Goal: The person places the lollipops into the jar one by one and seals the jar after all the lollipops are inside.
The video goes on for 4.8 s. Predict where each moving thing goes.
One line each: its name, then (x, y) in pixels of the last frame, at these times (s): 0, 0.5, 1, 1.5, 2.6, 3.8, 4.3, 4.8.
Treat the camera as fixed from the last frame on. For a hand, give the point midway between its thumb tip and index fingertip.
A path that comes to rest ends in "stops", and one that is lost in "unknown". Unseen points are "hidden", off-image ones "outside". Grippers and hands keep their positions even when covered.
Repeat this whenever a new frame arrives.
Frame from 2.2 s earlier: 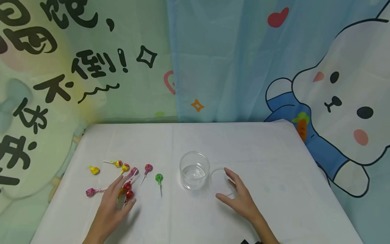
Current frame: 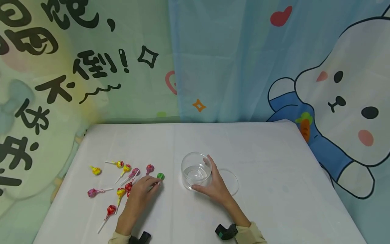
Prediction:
green lollipop: (160, 177) (159, 179) (161, 176) (163, 169) (194, 163) (196, 175) stops
left hand: (170, 181) (165, 179) (163, 176) (163, 171) (195, 161) (161, 178) (136, 189) (133, 198)

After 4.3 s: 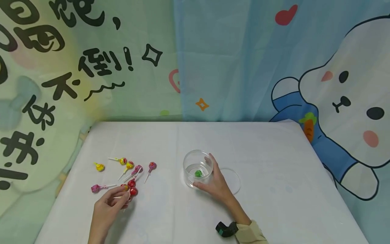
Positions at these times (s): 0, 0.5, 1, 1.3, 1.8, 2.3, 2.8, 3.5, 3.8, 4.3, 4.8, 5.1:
red lollipop: (133, 192) (133, 192) (133, 192) (133, 192) (133, 192) (135, 193) (137, 191) (142, 184) (149, 179) (172, 168) (192, 166) (191, 169)
left hand: (139, 186) (135, 196) (136, 199) (135, 201) (138, 201) (137, 201) (139, 192) (144, 181) (150, 177) (172, 165) (195, 160) (199, 161)

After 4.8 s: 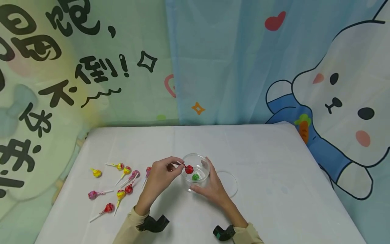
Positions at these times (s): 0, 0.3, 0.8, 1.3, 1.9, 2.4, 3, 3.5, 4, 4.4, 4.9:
left hand: (191, 163) (195, 164) (186, 167) (155, 179) (127, 200) (119, 204) (108, 207) (105, 210) (105, 212) stops

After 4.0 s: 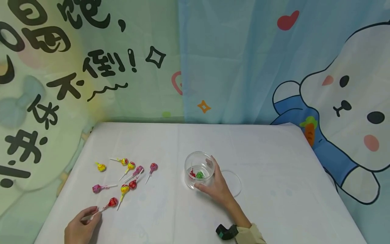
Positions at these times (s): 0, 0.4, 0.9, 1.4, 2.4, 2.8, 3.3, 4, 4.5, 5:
red lollipop: (112, 203) (112, 203) (111, 200) (112, 198) (114, 193) (117, 190) (127, 186) (147, 176) (168, 170) (186, 164)
left hand: (109, 207) (109, 208) (111, 209) (112, 205) (113, 195) (117, 191) (127, 185) (146, 174) (166, 169) (185, 162)

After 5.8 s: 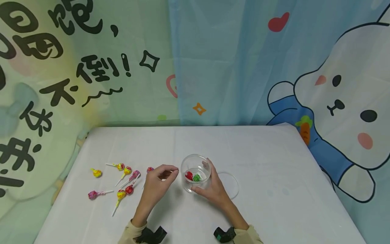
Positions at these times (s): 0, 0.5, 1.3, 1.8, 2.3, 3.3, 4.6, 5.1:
left hand: (187, 169) (172, 176) (143, 187) (135, 193) (128, 201) (129, 195) (149, 173) (151, 173)

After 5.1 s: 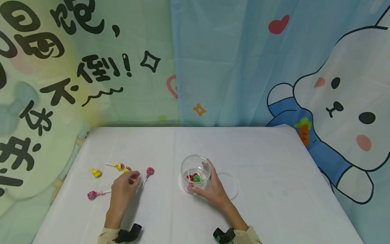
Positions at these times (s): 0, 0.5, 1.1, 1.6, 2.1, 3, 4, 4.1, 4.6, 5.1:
red lollipop: hidden hidden (139, 184) (155, 177) (168, 170) (189, 176) stops
left hand: (151, 174) (148, 175) (147, 175) (157, 172) (166, 165) (187, 167) (149, 186) (145, 189) (130, 197) (127, 198)

